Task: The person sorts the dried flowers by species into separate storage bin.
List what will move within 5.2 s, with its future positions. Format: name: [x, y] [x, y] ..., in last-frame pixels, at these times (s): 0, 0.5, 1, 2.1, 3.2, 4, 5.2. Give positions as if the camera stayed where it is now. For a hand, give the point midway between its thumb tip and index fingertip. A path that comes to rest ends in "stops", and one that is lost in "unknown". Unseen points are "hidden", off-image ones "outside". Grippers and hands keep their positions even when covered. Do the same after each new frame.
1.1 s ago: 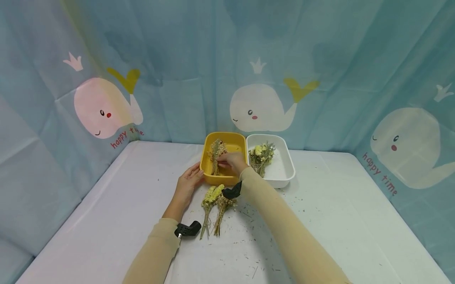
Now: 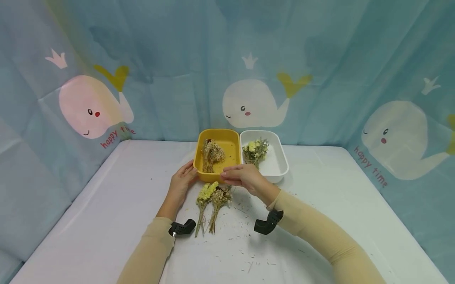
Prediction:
beige dried flower bunch with red bloom: [218, 204] [218, 204] [218, 204] [217, 202] [215, 197] [219, 198] [235, 193]
right hand: [218, 173] [222, 189] [221, 204] [211, 213] [209, 204] [212, 207] [233, 200]

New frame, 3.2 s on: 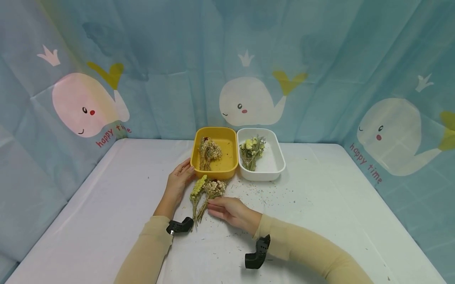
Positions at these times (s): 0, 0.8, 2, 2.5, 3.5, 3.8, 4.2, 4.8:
beige dried flower bunch with red bloom: [212, 195] [217, 197] [233, 191] [232, 174] [221, 148] [219, 146] [217, 146] [215, 149]
right hand: [206, 202] [209, 205] [230, 198] [230, 181] [217, 153] [215, 149] [213, 147] [210, 152]

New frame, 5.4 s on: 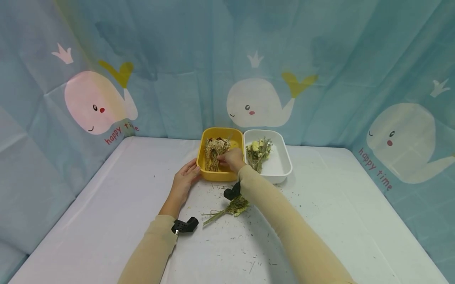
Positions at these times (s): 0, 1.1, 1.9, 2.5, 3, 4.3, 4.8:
right hand: [213, 157] [225, 165] [225, 200] [219, 217] [218, 218] [225, 212] [225, 218]

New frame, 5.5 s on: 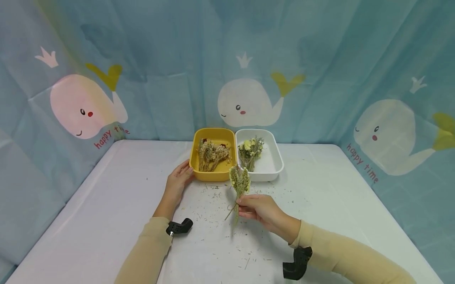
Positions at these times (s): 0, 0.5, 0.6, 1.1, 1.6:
yellow-green dried flower bunch: [240, 185] [250, 161] [252, 159] [255, 150] [255, 144]
right hand: [233, 203] [245, 177] [247, 173] [249, 160] [250, 153]

